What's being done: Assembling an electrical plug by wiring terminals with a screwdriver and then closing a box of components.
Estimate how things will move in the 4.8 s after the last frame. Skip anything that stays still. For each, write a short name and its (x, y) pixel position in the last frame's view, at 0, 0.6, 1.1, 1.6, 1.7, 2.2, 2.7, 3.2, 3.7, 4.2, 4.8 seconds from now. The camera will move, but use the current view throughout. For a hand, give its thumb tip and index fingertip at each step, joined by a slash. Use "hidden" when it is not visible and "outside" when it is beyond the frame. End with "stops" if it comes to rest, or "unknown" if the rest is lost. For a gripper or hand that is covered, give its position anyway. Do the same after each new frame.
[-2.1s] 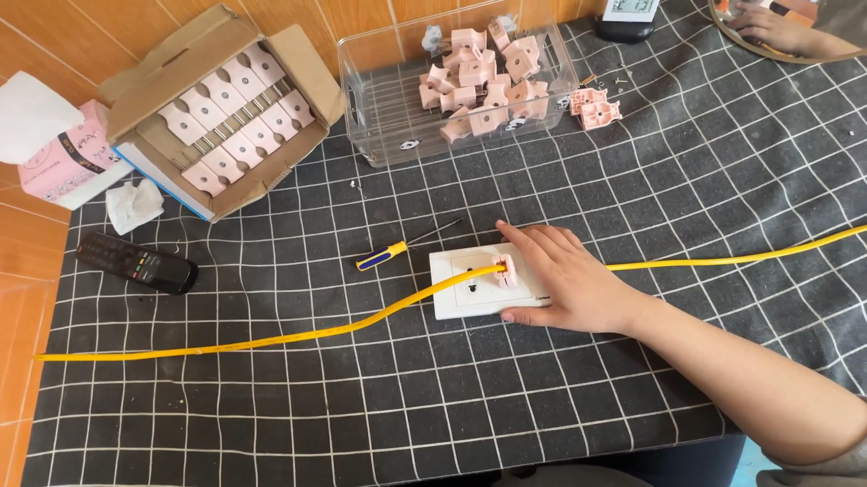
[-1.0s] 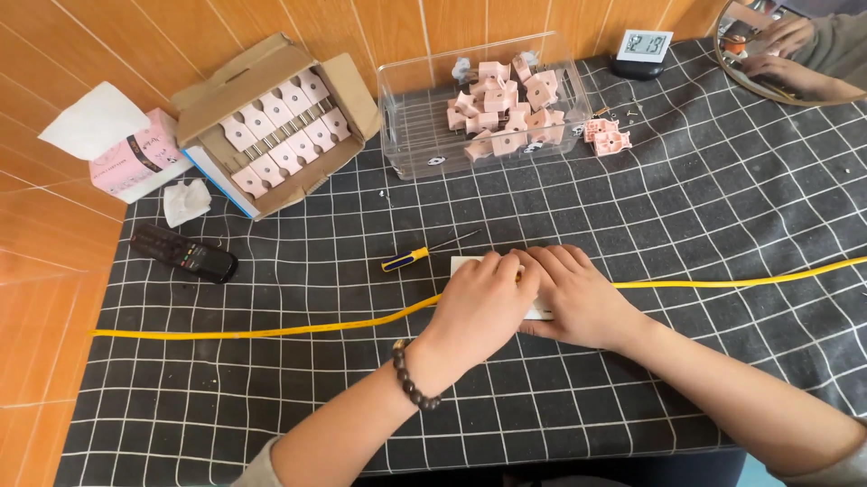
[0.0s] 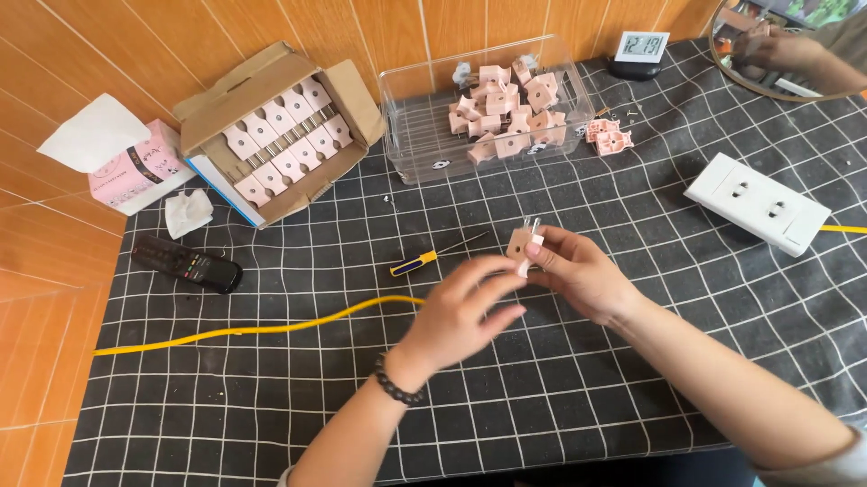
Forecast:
yellow and blue screwdriver: (431, 256) (442, 236) (464, 263) (463, 260) (463, 265) (461, 262) (463, 256) (466, 256) (461, 254) (459, 257) (460, 267)
loose yellow cable: (317, 322) (325, 310) (314, 312) (315, 306) (317, 304) (317, 304) (320, 303) (321, 307) stops
pink plug body: (524, 248) (534, 248) (530, 247) (538, 240) (539, 236) (536, 239) stops
left hand: (515, 296)/(521, 277) (438, 245)/(437, 226) (455, 269)/(470, 256) (449, 268)/(464, 255) (447, 259)/(458, 259) (458, 262)/(460, 246) (454, 262)/(461, 237) (456, 266)/(462, 243) (452, 263)/(459, 234) (451, 260)/(459, 239) (448, 258)/(457, 258)
right hand: (525, 245)/(512, 240) (546, 235)/(513, 234) (547, 241)/(515, 226) (542, 245)/(532, 221) (544, 246)/(534, 222) (544, 246)/(539, 222) (545, 245)/(539, 220) (545, 243)/(539, 219) (541, 248)/(535, 219) (534, 250)/(530, 220) (534, 250)/(526, 223)

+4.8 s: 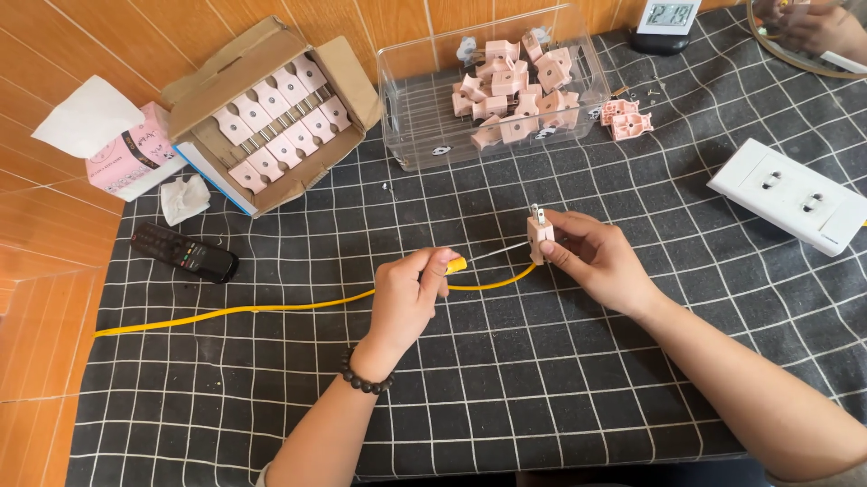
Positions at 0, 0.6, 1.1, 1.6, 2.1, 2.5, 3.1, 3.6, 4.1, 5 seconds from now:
yellow and blue screwdriver: (458, 264) (458, 257) (462, 259) (484, 294) (484, 296) (491, 305) (489, 290) (462, 257) (467, 260) (480, 293)
pink plug body: (540, 238) (541, 238) (561, 232) (577, 223) (608, 220) (637, 217) stops
pink plug cover half: hidden hidden (540, 229) (604, 216) (595, 223) hidden hidden hidden hidden hidden
metal plug prong: hidden hidden hidden (541, 266) (533, 234) (541, 240) (546, 241) stops
left hand: (445, 254)/(455, 253) (451, 258)/(456, 236) (463, 267)/(467, 244) (492, 314)/(488, 287) (481, 296)/(486, 287) (484, 303)/(493, 294) (492, 303)/(493, 275) (457, 264)/(464, 249) (455, 265)/(471, 254) (481, 297)/(475, 278)
right hand: (538, 245)/(530, 215) (537, 247)/(529, 217) (538, 246)/(536, 216) (569, 205)/(565, 198) (587, 215)/(595, 205) (551, 238)/(543, 224) stops

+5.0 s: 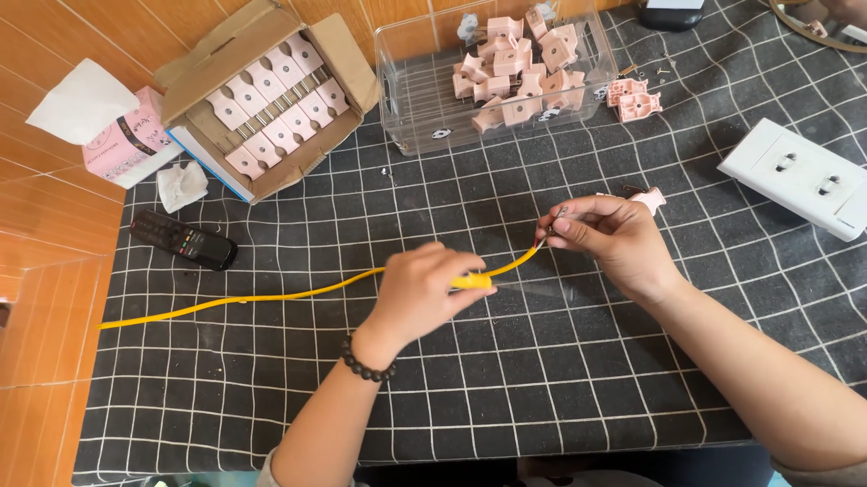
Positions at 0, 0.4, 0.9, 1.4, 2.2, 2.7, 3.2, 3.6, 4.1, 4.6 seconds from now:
yellow and blue screwdriver: (482, 281) (474, 260) (500, 311) (493, 305) (491, 301) (483, 292) (493, 301) (480, 278) (484, 248) (486, 265)
pink plug body: (649, 200) (649, 200) (649, 200) (649, 200) (557, 246) (533, 279) (531, 294) (536, 272) (562, 230) (567, 231)
metal plug prong: (555, 225) (602, 180) (517, 276) (520, 293) (518, 290) (516, 280) (518, 287) (518, 261) (554, 215) (553, 213)
left hand: (483, 285)/(478, 266) (469, 262)/(469, 247) (498, 289)/(525, 285) (494, 287)/(514, 287) (494, 283)/(510, 283) (499, 282)/(509, 274) (497, 284)/(511, 281) (488, 279)/(484, 259) (482, 266)/(481, 242) (479, 273)/(484, 257)
right hand: (551, 223)/(548, 211) (599, 182)/(595, 175) (521, 287)/(513, 274) (574, 238)/(570, 198) (550, 234)/(541, 222) (512, 294)/(504, 296) (507, 308)/(526, 324) (525, 269)/(526, 294) (550, 228)/(543, 229) (556, 231)/(552, 221)

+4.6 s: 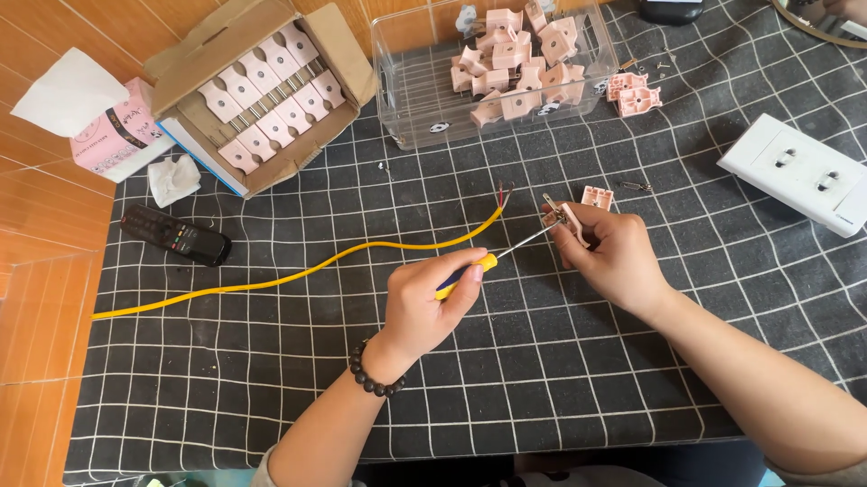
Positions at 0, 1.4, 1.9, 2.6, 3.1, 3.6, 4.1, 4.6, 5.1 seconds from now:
yellow and blue screwdriver: (488, 261) (486, 257) (478, 256) (486, 257) (483, 259) (486, 254) (469, 307) (486, 322) (487, 324)
pink plug body: (569, 226) (566, 229) (576, 218) (565, 231) (568, 228) (642, 159) (589, 196) (598, 192) (556, 224)
metal plug prong: (554, 208) (550, 216) (559, 202) (548, 214) (549, 212) (563, 198) (578, 184) (595, 168) (547, 200)
left hand: (480, 269)/(485, 253) (485, 269)/(489, 244) (471, 261)/(481, 255) (474, 268)/(491, 256) (479, 267)/(490, 249) (481, 262)/(493, 247) (489, 272)/(493, 250) (503, 286)/(506, 270) (505, 287)/(507, 273)
right hand: (557, 227)/(553, 216) (557, 230)/(556, 221) (563, 220)/(561, 222) (554, 233)/(553, 218) (559, 230)/(560, 221) (636, 154)/(633, 181) (582, 183)/(560, 210) (594, 173)/(574, 196) (553, 208)/(525, 227)

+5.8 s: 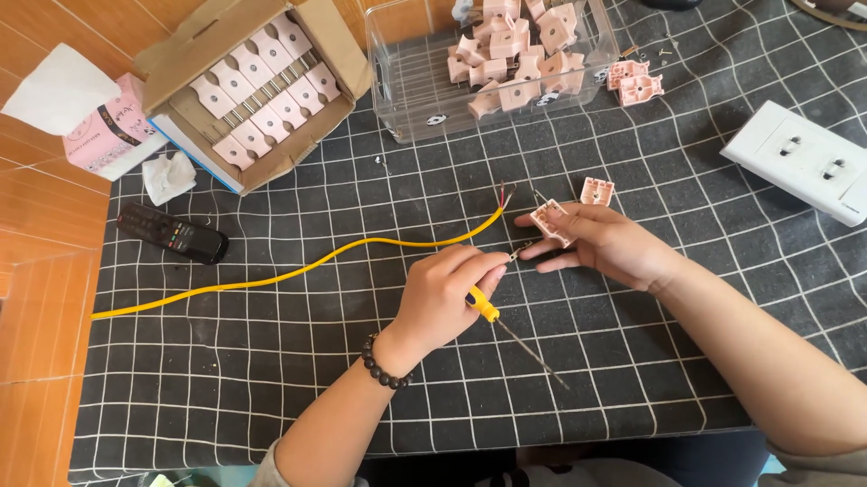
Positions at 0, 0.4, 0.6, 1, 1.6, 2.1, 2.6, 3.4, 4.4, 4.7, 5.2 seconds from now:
yellow and blue screwdriver: (490, 313) (490, 297) (486, 293) (465, 314) (484, 331) (469, 275) (485, 248) (481, 243) (465, 238) (496, 216) (496, 216)
pink plug body: (553, 222) (549, 229) (549, 232) (539, 255) (541, 278) (544, 250) (572, 201) (565, 204) (574, 195) (543, 240) (547, 227)
pink plug cover half: (596, 193) (596, 193) (596, 193) (596, 193) (596, 193) (596, 193) (596, 193) (596, 193) (551, 223) (514, 261) (500, 257)
metal plug prong: (543, 199) (540, 206) (541, 207) (523, 234) (520, 261) (531, 225) (568, 183) (559, 188) hidden hidden hidden
metal plug prong: (518, 253) (509, 246) (506, 253) (508, 255) (521, 281) (520, 232) (555, 186) (550, 189) hidden hidden hidden
left hand: (502, 276)/(506, 263) (498, 267)/(502, 246) (491, 266)/(498, 246) (494, 272)/(505, 254) (501, 287)/(517, 278) (489, 265)/(490, 253) (477, 262)/(484, 238) (474, 257)/(476, 227) (465, 249)/(467, 234) (506, 271)/(512, 266) (486, 249)/(488, 252)
right hand: (548, 209)/(521, 227) (545, 218)/(515, 239) (545, 223)/(516, 244) (532, 248)/(526, 277) (526, 274)/(528, 304) (535, 245)/(531, 269) (560, 202)/(552, 206) (563, 212)/(564, 211) (569, 198)/(571, 212) (529, 238)/(521, 249) (540, 222)/(517, 227)

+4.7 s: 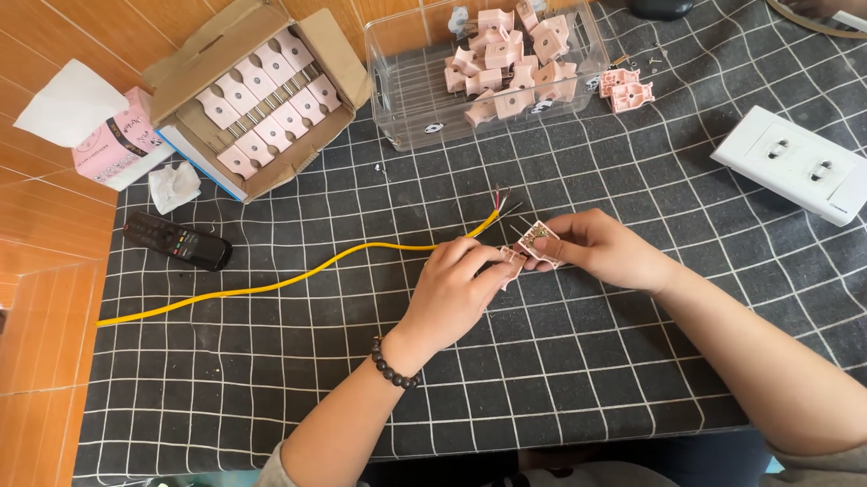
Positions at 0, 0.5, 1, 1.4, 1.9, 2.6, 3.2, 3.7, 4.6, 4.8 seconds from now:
yellow and blue screwdriver: (474, 235) (474, 235) (474, 235) (474, 235) (474, 235) (474, 235) (474, 235) (460, 230) (494, 245) (492, 242)
pink plug body: (540, 243) (545, 231) (535, 249) (534, 246) (535, 241) (518, 261) (522, 259) (566, 196) (555, 199) (555, 200)
left hand: (505, 275)/(511, 270) (485, 253)/(487, 256) (492, 258)/(496, 257) (518, 278)/(504, 238) (506, 278)/(499, 235) (514, 281)/(519, 241) (517, 286)/(520, 245) (452, 259)/(456, 237) (488, 274)/(487, 253) (482, 268)/(484, 252)
right hand: (526, 242)/(519, 253) (537, 226)/(515, 232) (530, 246)/(502, 257) (526, 239)/(504, 249) (527, 238)/(510, 242) (526, 246)/(493, 257) (510, 279)/(499, 255) (557, 204)/(557, 190) (549, 217)/(550, 201) (545, 221)/(553, 202)

